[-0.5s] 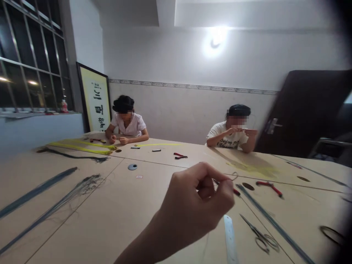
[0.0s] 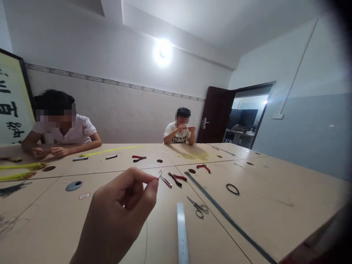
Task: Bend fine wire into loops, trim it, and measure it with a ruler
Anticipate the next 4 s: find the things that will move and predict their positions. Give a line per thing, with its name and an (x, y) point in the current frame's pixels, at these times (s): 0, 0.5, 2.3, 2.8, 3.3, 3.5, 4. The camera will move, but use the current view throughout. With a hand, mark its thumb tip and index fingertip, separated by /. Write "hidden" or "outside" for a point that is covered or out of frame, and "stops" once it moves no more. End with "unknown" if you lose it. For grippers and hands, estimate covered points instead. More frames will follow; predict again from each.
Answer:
fine wire with looped end: (159, 176) (138, 164) (165, 176) (166, 178) (156, 180) (157, 175) (160, 180)
steel ruler: (182, 233) (237, 232) (236, 110) (240, 108) (177, 96) (168, 106) (171, 106)
left hand: (148, 179)/(152, 193) (131, 170)/(130, 179) unknown

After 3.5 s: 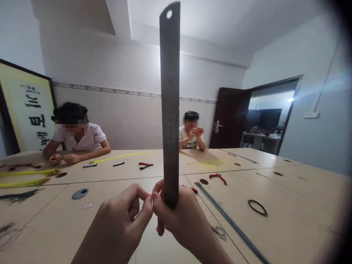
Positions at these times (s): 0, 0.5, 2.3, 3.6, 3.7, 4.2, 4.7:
fine wire with looped end: (152, 192) (156, 199) (133, 176) (160, 189) (160, 189) (162, 192) (159, 190)
steel ruler: (171, 110) (174, 111) (191, 189) (236, 201) stops
left hand: (149, 197)/(145, 215) (157, 196)/(154, 215) (129, 178)/(129, 188) (153, 195)/(153, 209) (153, 194)/(154, 208) (155, 198)/(158, 211) (150, 195)/(150, 207)
right hand: (150, 198)/(152, 206) (156, 200)/(157, 203) (167, 182)/(164, 200) (189, 177)/(183, 198) (188, 177)/(185, 200) (189, 178)/(184, 201) (200, 175)/(191, 201)

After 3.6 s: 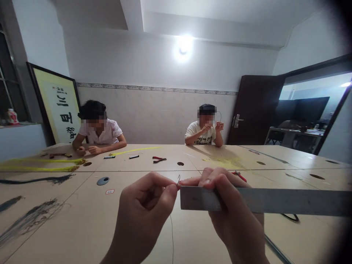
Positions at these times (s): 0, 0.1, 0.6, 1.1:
right hand: (211, 171)/(205, 192) (210, 172)/(207, 194) (211, 173)/(207, 195) (225, 170)/(215, 196)

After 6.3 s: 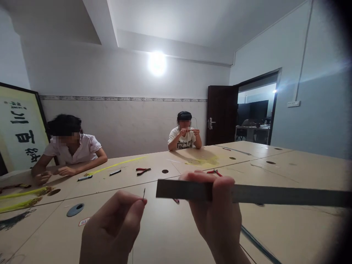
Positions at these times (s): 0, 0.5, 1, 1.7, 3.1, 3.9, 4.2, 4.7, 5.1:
fine wire with looped end: hidden (119, 195) (121, 201) (147, 199) (151, 203) (155, 206) stops
steel ruler: (253, 194) (237, 218) (228, 211) (222, 198) (236, 197) (223, 202) (222, 202) (222, 202) (219, 205)
right hand: (223, 170)/(189, 175) (143, 248)/(155, 247) (138, 255)/(161, 250) (174, 193)/(182, 213) (180, 189)/(191, 209) (180, 188)/(194, 209) (181, 189)/(195, 210) (182, 189)/(195, 211) (183, 191)/(192, 214)

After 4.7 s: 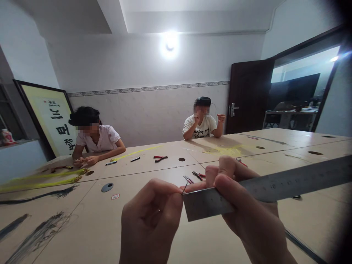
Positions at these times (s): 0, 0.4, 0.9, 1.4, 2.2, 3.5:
fine wire with looped end: (184, 188) (183, 189) (182, 181) (188, 186) (191, 185) (186, 188)
steel ruler: (267, 188) (265, 190) (275, 167) (280, 171) (286, 178) (271, 189)
left hand: (176, 188)/(181, 205) (175, 187)/(179, 205) (174, 183)/(180, 195) (184, 186)/(190, 202) (190, 186)/(190, 206) (182, 187)/(183, 204)
right hand: (215, 172)/(228, 195) (217, 174)/(226, 198) (194, 176)/(190, 185) (187, 181)/(190, 193) (190, 182)/(193, 198) (225, 169)/(231, 191)

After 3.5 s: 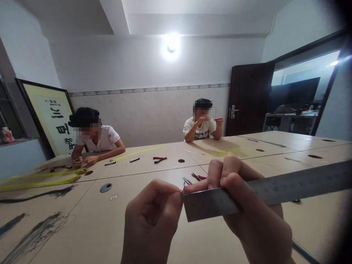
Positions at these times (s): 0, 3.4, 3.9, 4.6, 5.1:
fine wire with looped end: (183, 189) hidden hidden (145, 180) (161, 162)
steel ruler: (267, 191) (268, 192) (269, 192) (276, 129) (193, 211)
right hand: (222, 171)/(228, 194) (225, 172)/(231, 200) (228, 172)/(231, 201) (211, 143)/(215, 164) (197, 229)/(204, 232)

